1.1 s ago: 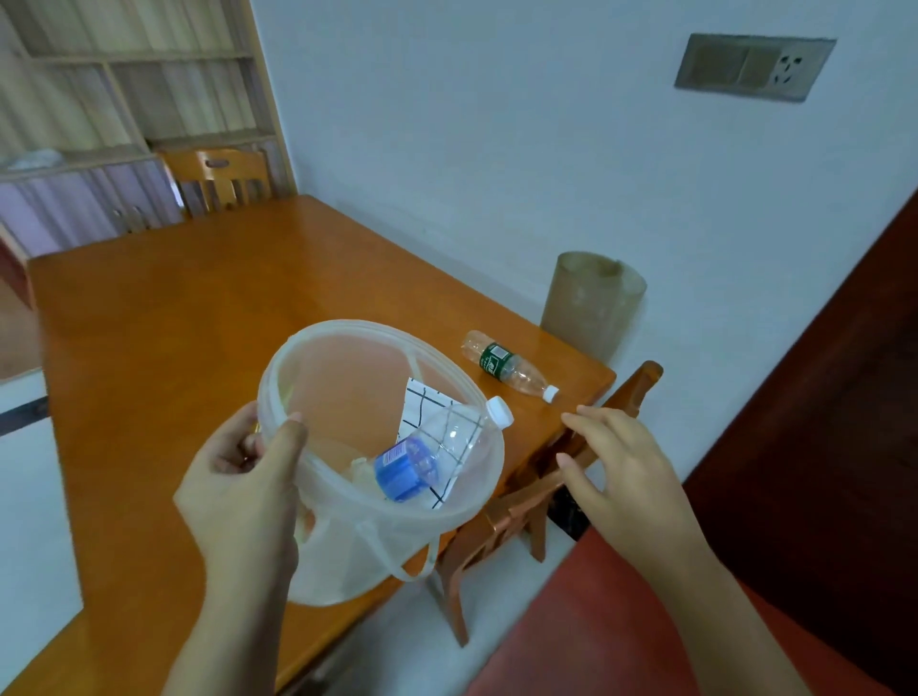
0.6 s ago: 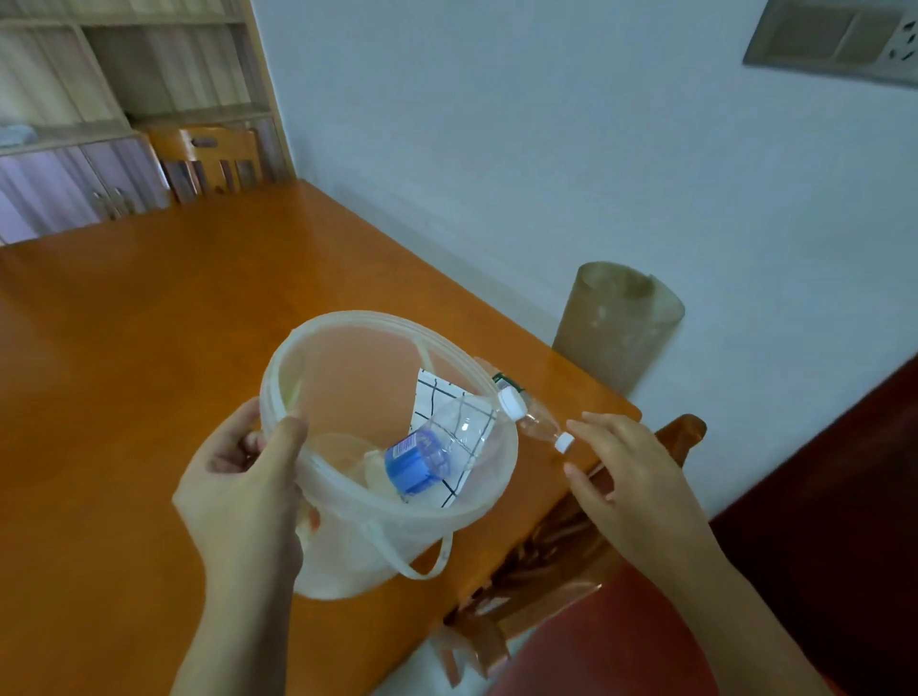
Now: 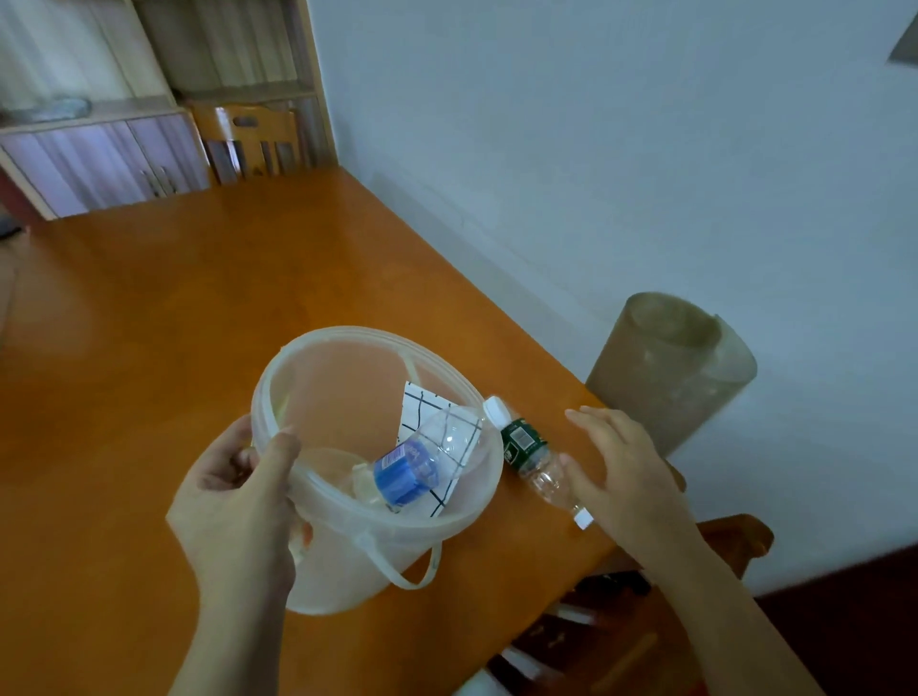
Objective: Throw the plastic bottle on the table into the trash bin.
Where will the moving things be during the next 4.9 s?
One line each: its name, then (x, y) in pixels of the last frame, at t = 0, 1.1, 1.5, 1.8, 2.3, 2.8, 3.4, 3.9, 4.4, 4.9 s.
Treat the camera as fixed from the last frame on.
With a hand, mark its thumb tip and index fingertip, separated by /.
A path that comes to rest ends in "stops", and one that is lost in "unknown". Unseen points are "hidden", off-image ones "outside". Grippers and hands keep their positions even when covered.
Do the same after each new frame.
translucent plastic trash bin: (374, 462) (383, 477) (386, 482) (400, 474) (417, 486) (415, 490) (337, 489) (253, 498) (260, 515) outside
clear plastic bottle with green label: (531, 456) (523, 448) (534, 419) (531, 366) (445, 423) (424, 453) (349, 441) (277, 448) (286, 459) outside
right hand: (563, 453)/(565, 408) (524, 472)/(527, 424) (536, 451)/(541, 397) (540, 407)/(543, 336) (485, 439)/(437, 389) (458, 432)/(424, 422) (462, 411)/(462, 387) (383, 467)/(393, 432) (397, 492)/(405, 440) outside/(446, 605)

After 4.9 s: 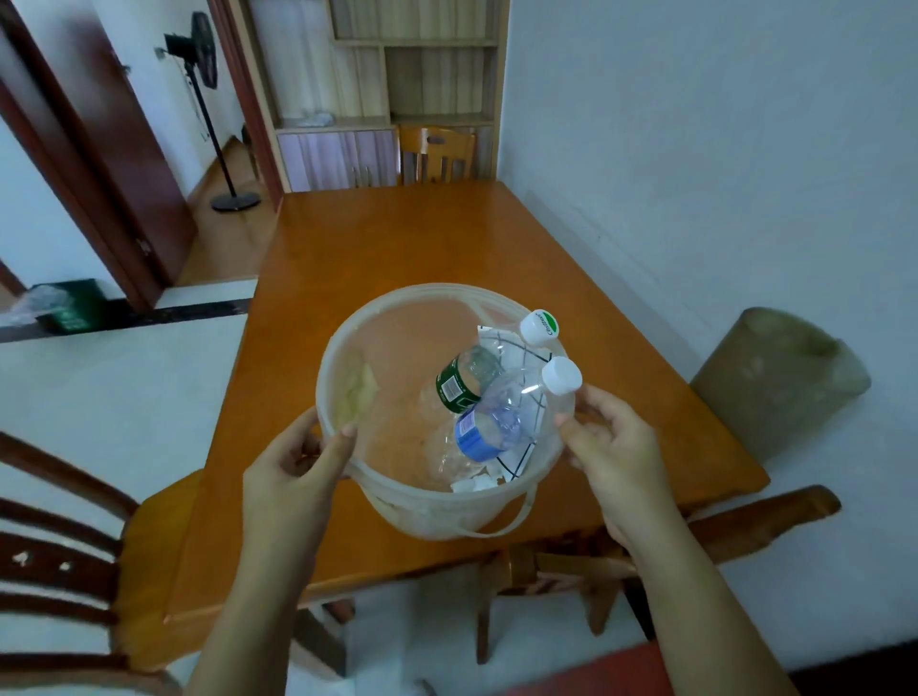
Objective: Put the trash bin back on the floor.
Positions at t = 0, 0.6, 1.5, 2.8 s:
translucent plastic trash bin: (443, 410) outside outside outside
clear plastic bottle with green label: (475, 375) (272, 655) outside outside
left hand: (351, 426)/(339, 399) outside/(76, 682) outside outside
right hand: (553, 411)/(569, 370) (411, 694)/(424, 632) outside outside

